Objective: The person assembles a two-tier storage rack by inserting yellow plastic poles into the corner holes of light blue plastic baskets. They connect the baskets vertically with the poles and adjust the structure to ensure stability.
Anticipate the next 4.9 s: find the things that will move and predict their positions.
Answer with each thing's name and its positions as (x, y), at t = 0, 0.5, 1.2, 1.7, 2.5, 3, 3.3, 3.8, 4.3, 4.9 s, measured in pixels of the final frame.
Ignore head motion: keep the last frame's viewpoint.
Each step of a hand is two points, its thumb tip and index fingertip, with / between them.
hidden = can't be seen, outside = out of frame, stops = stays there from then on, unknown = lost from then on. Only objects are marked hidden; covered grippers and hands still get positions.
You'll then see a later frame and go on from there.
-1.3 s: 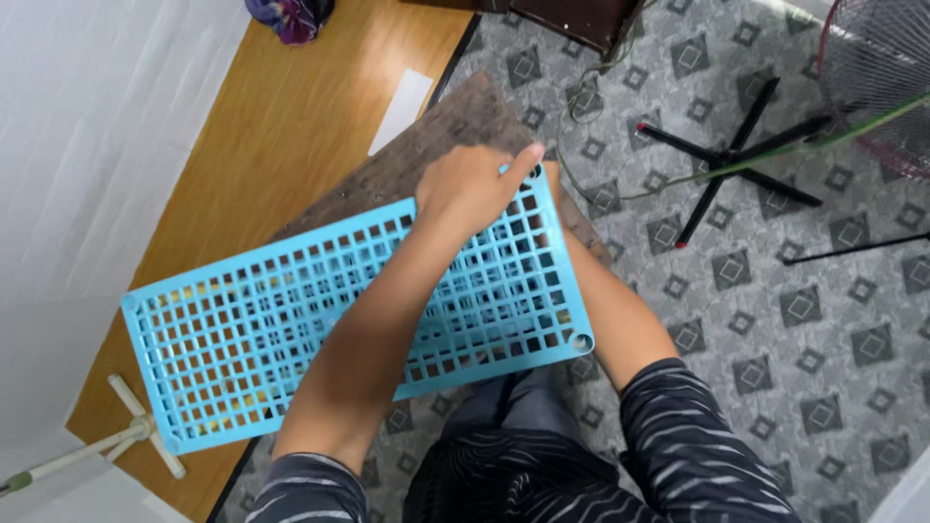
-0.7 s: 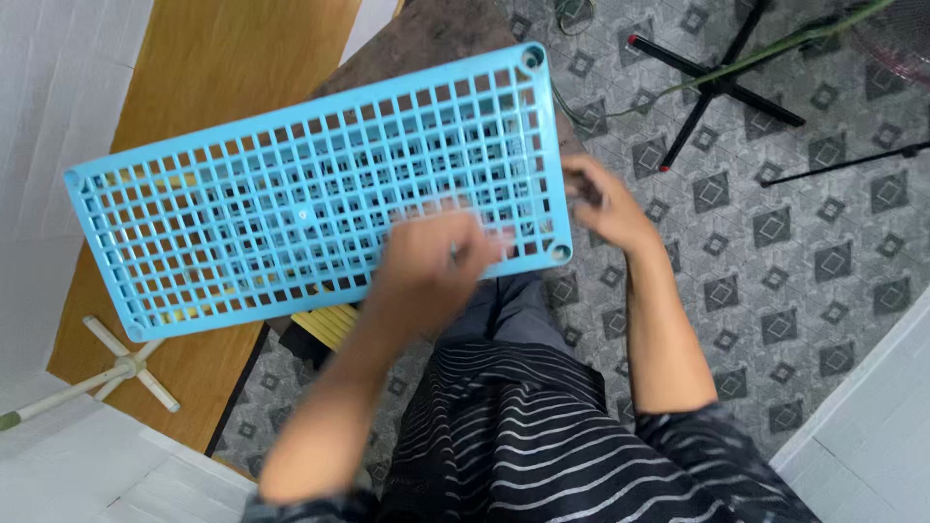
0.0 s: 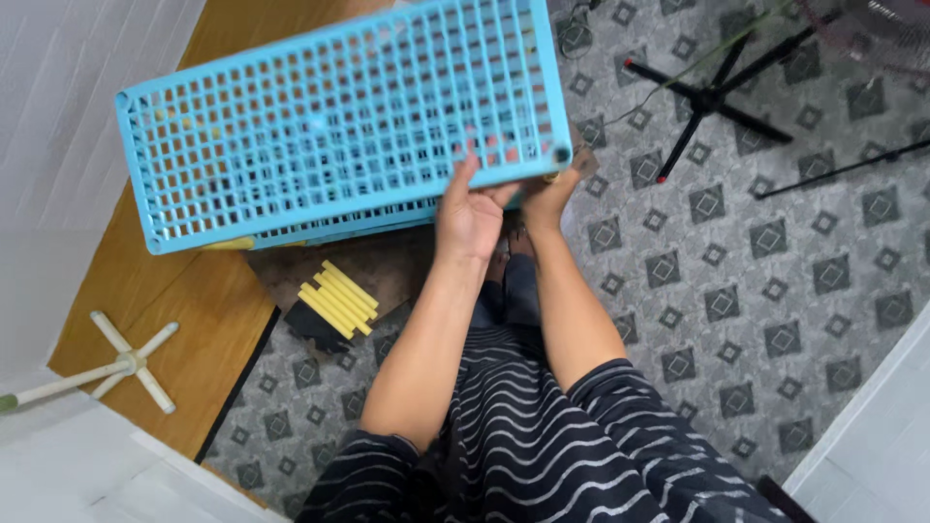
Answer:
light blue plastic basket shelf: (346, 119) (343, 124) (370, 85) (364, 91) (372, 98) (416, 73) (448, 52) (458, 36) (447, 34) (348, 87)
blue basket rack with yellow poles: (385, 167) (367, 178) (395, 162) (384, 159) (390, 173) (398, 170) (415, 156) (409, 150) (383, 156) (411, 165)
left hand: (470, 161)/(471, 135) (472, 156)/(469, 134) (247, 197)/(239, 198) (248, 197)/(222, 172) (207, 196)/(230, 177) (282, 232)/(271, 215) (302, 213)/(304, 211) (305, 212)/(310, 209) (302, 233)/(306, 228) (318, 223)/(319, 218)
right hand: (544, 153)/(537, 144) (525, 167)/(528, 148) (585, 83)/(569, 81) (600, 85)/(578, 76) (612, 55)/(592, 51) (610, 31)/(600, 12) outside outside outside (346, 165)/(346, 151)

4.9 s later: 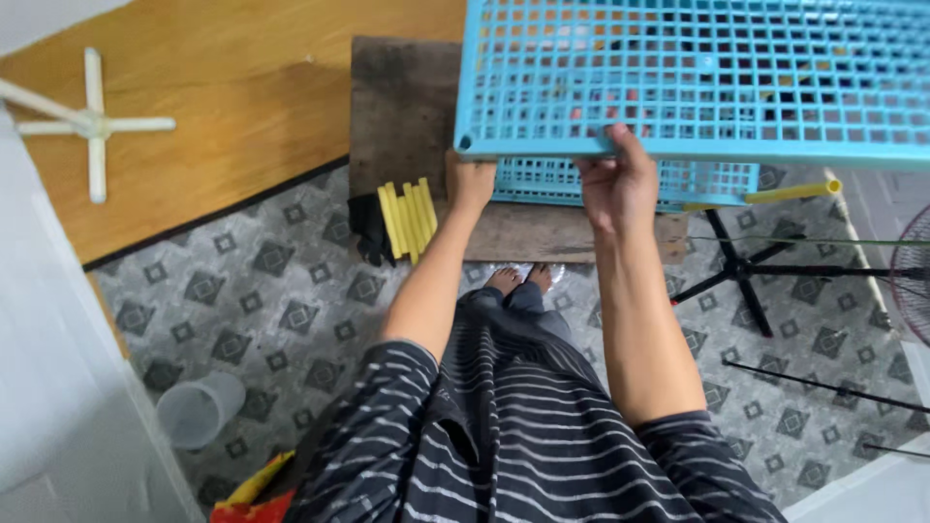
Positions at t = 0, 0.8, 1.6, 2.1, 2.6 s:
light blue plastic basket shelf: (705, 67) (677, 77) (697, 59) (686, 107) (665, 177)
blue basket rack with yellow poles: (622, 157) (587, 130) (587, 130) (562, 90) (594, 45)
left hand: (486, 139)/(484, 136) (463, 57)/(459, 26) (476, 27)/(468, 44) (441, 7)/(432, 22) (472, 152)/(447, 113)
right hand: (623, 121)/(617, 107) (607, 147)/(614, 107) (610, 134)/(625, 96) (595, 178)/(601, 144) (586, 243)/(583, 210)

